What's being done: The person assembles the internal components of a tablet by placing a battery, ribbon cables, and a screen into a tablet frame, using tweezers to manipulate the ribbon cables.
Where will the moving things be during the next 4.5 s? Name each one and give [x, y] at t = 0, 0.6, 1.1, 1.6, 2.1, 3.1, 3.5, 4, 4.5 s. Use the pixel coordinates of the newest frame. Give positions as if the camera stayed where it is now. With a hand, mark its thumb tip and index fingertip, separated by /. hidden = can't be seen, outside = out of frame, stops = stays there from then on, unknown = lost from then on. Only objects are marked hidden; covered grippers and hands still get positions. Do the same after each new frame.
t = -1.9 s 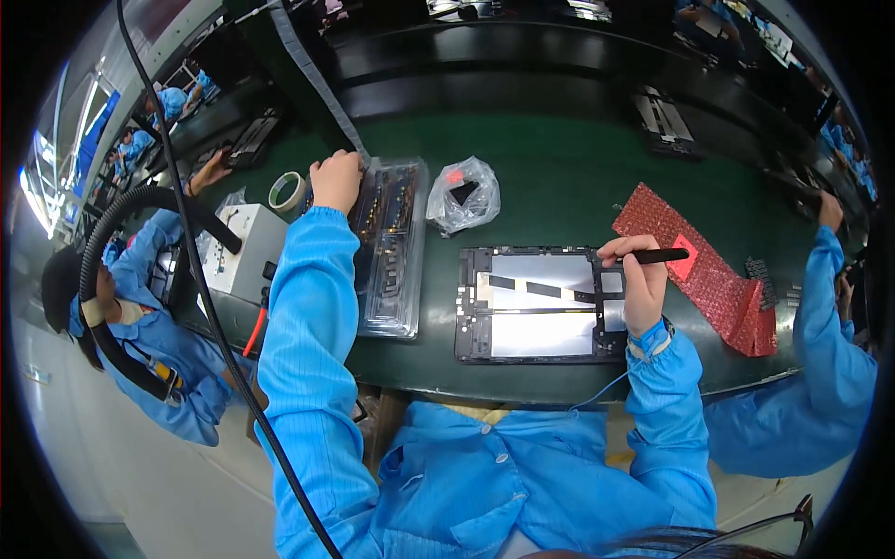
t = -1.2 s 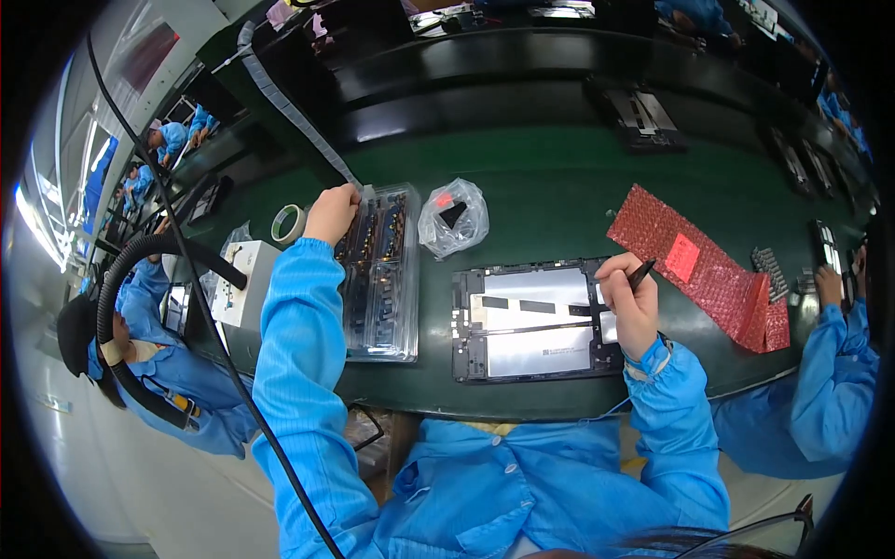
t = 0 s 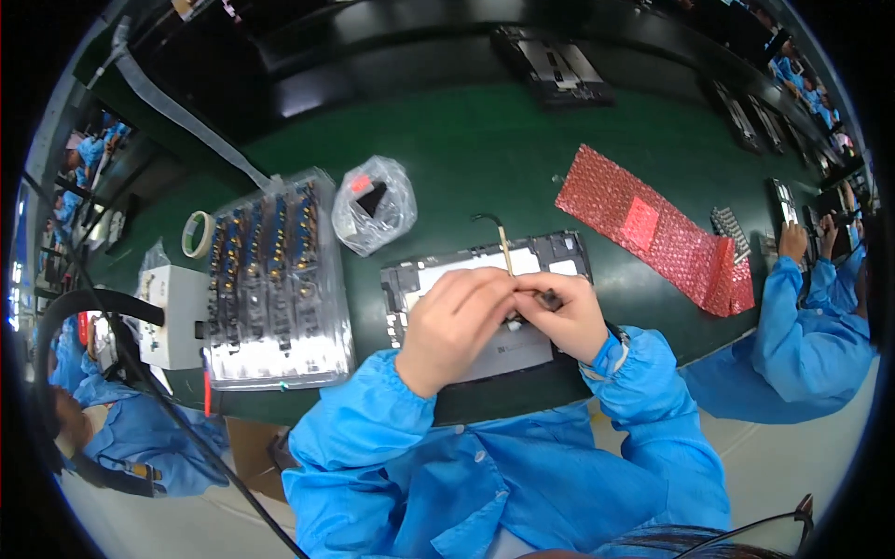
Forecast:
black tweezers: [548, 299] [528, 333] [513, 342] [544, 325] [540, 321] [568, 295] [582, 316] [591, 324] [632, 328]
thin black ribbon cable: [503, 249] [517, 276] [489, 302] [498, 291] [494, 293] [507, 314] [512, 306] [507, 328] [532, 353]
left hand: [505, 302]/[508, 284] [487, 305]/[495, 285] [439, 322]/[449, 303] [279, 454]/[273, 452] [389, 348]/[390, 323] [500, 307]/[498, 302] [502, 306]/[500, 298] [433, 343]/[437, 333] [279, 379]/[274, 373]
right hand: [515, 305]/[505, 284] [515, 311]/[507, 294] [497, 325]/[483, 312] [509, 321]/[495, 309] [504, 330]/[487, 315] [514, 314]/[505, 301] [517, 324]/[511, 304] [528, 327]/[531, 320] [566, 329]/[564, 318]

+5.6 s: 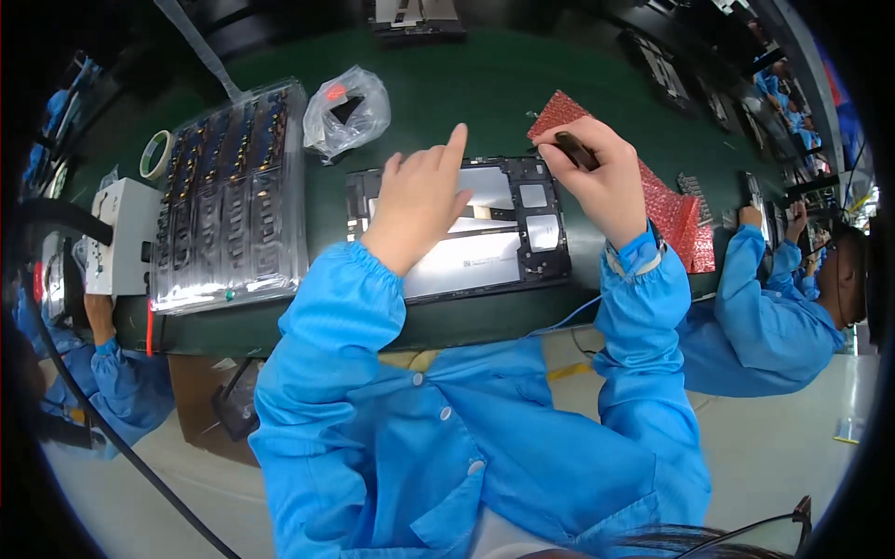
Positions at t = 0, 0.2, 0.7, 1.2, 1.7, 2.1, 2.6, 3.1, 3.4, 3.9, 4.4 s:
black tweezers: [573, 150] [541, 177] [467, 240] [587, 195] [589, 228] [603, 205] [577, 208] [565, 202] [561, 199] [582, 179] [476, 226]
thin black ribbon cable: [529, 151] [506, 176] [459, 188] [482, 187] [511, 195] [511, 189] [506, 190] [503, 186] [502, 184] [503, 178] hidden
left hand: [455, 197]/[460, 129] [464, 213]/[468, 136] [445, 216]/[434, 137] [447, 217]/[470, 166] [445, 219]/[468, 169] [431, 227]/[457, 200] [432, 228]/[454, 202] [449, 230]/[458, 221] [448, 234]/[470, 213] [428, 227]/[453, 197] [435, 360]/[460, 329]
right hand: [548, 152]/[543, 143] [530, 165]/[527, 152] [480, 214]/[469, 192] [553, 186]/[548, 162] [562, 213]/[556, 199] [558, 209]/[559, 192] [551, 207]/[553, 191] [549, 203]/[551, 186] [546, 202]/[550, 184] [558, 179]/[549, 153] [488, 211]/[471, 184]

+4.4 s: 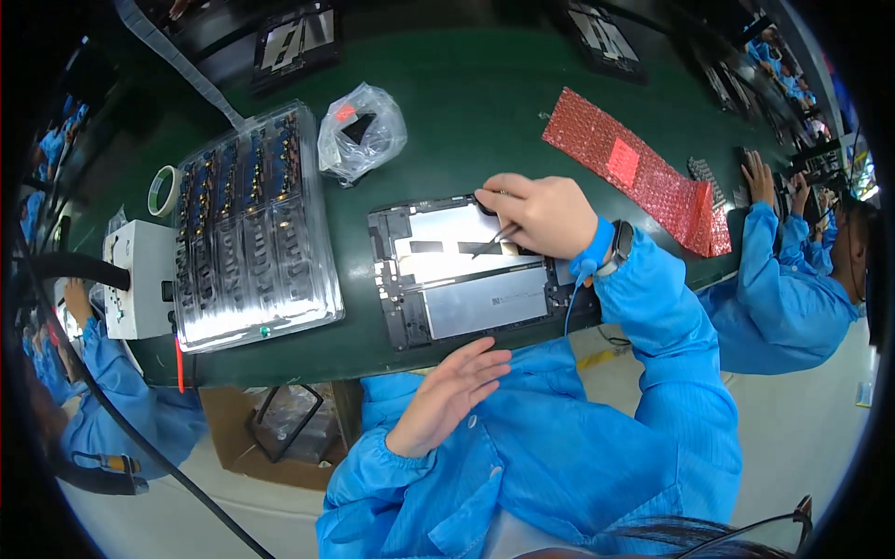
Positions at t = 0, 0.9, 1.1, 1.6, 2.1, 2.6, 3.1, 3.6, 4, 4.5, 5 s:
open tablet with silver interior: [478, 270] [477, 255] [464, 207] [544, 223] [542, 132] [472, 238] [476, 234] [555, 202] [445, 24] [350, 34] [313, 25]
black tweezers: [496, 239] [475, 196] [523, 146] [670, 108] [646, 99] [489, 202] [602, 211] [698, 221] [580, 50] [440, 18] [508, 71]
black foam pad: hidden [457, 250] [457, 250] [457, 250] [457, 250] [457, 250] [457, 250] [553, 213] [440, 35] [348, 45] [314, 37]
clear plastic bag of black parts: [361, 133] [361, 133] [361, 133] [361, 133] [361, 133] [361, 133] [361, 133] [361, 133] [389, 156] [361, 149] [361, 149]
left hand: [472, 375]/[491, 341] [478, 298]/[473, 269] [504, 279]/[486, 243] [560, 300]/[609, 275] [579, 275]/[576, 230] [495, 310]/[508, 288] [416, 324]/[365, 271] [426, 255]/[410, 209] [483, 202]/[467, 164] [471, 201]/[451, 156] [473, 201]/[454, 155]
right hand: [506, 222]/[486, 198] [492, 200]/[477, 185] [524, 153]/[500, 125] [626, 118]/[623, 63] [589, 98]/[561, 64] [508, 189]/[478, 167] [585, 221]/[584, 194] [672, 224]/[656, 199] [558, 52]/[549, 46] [417, 23]/[426, 33] [441, 31]/[432, 36]

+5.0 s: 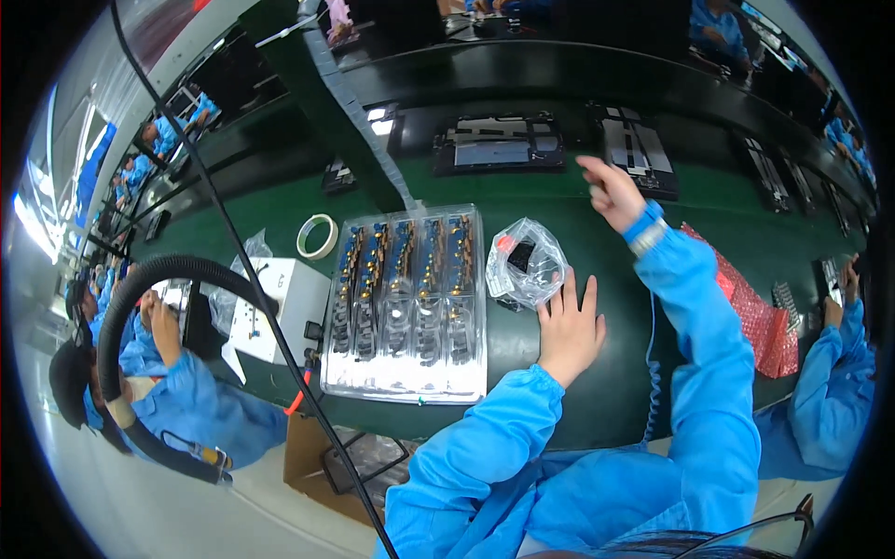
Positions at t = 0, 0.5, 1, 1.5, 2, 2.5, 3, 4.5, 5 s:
open tablet with silver interior: [636, 151] [636, 151] [636, 151] [612, 128] [633, 182] [630, 362] [598, 372] stops
black tweezers: [635, 199] [685, 275] [692, 297] [692, 302] [736, 275] [726, 324] [702, 350] [605, 264] [648, 496]
clear plastic bag of black parts: [526, 263] [526, 263] [526, 263] [526, 263] [526, 263] [526, 263] [541, 252] [560, 265] [561, 266]
left hand: [596, 318]/[588, 277] [619, 265]/[611, 243] [612, 179]/[611, 178] [612, 146]/[600, 145] [598, 217]/[599, 207] [560, 387]/[543, 346] [560, 291]/[554, 279] [580, 312]/[574, 291] [566, 356]/[565, 315]
right hand: [589, 160]/[579, 161] [682, 276]/[684, 267] [687, 286]/[687, 277] [687, 286]/[687, 278] [721, 263]/[715, 247] [705, 336]/[692, 309] [694, 349]/[692, 327] [583, 268]/[580, 254] [609, 477]/[599, 467]

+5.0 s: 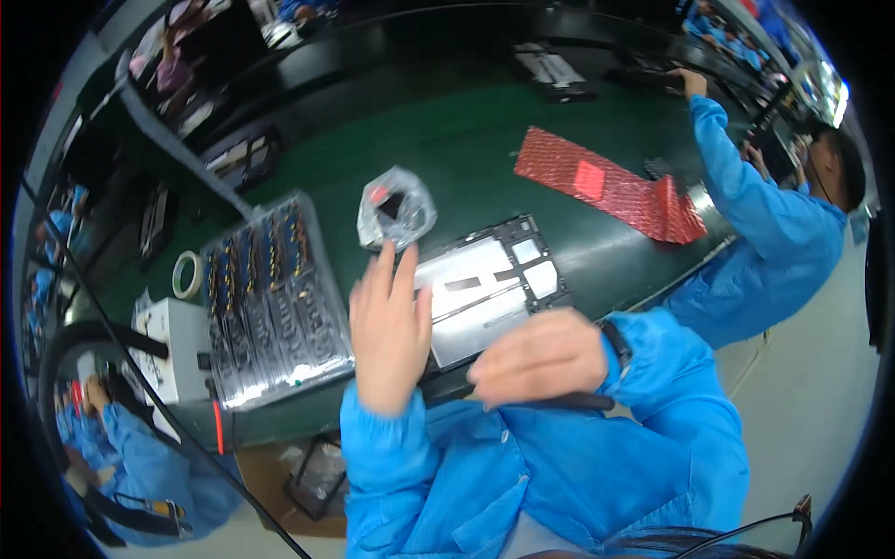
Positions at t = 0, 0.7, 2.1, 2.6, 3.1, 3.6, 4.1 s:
black tweezers: [566, 401] hidden [505, 222] [509, 224] [505, 225] [505, 227] [579, 212]
left hand: [426, 290]/[408, 250] [241, 528]/[222, 507] [451, 263]/[450, 242] [447, 267]/[447, 245] [439, 260]/[442, 244] [440, 263]/[442, 245] [455, 289]/[453, 263]
right hand: [508, 395]/[486, 386] [251, 533]/[247, 525] [480, 242]/[473, 232] [484, 244]/[475, 232] [479, 243]/[472, 232] [480, 245]/[472, 234] [541, 214]/[534, 215]

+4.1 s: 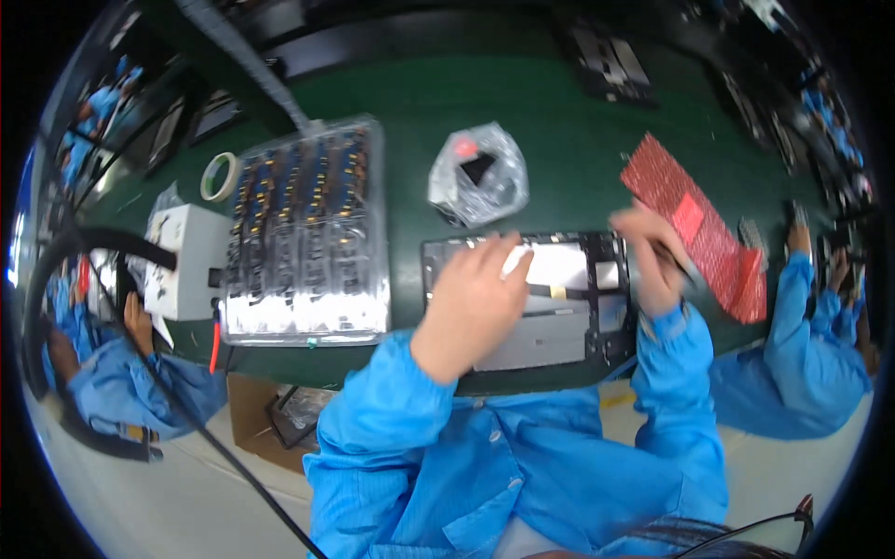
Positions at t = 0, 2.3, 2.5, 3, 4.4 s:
black tweezers: [674, 260] [588, 381] [587, 363] [574, 384] [516, 453]
thin black ribbon cable: hidden [456, 392] [537, 365] [537, 386] [489, 386]
left hand: [516, 289]/[525, 260] [387, 390]/[392, 387] [524, 428]/[537, 423] [529, 403]/[535, 389] [479, 411]/[482, 398]
right hand: [635, 243]/[628, 241] [564, 375]/[539, 368] [539, 376]/[527, 368] [531, 385]/[536, 375] [497, 420]/[493, 408]

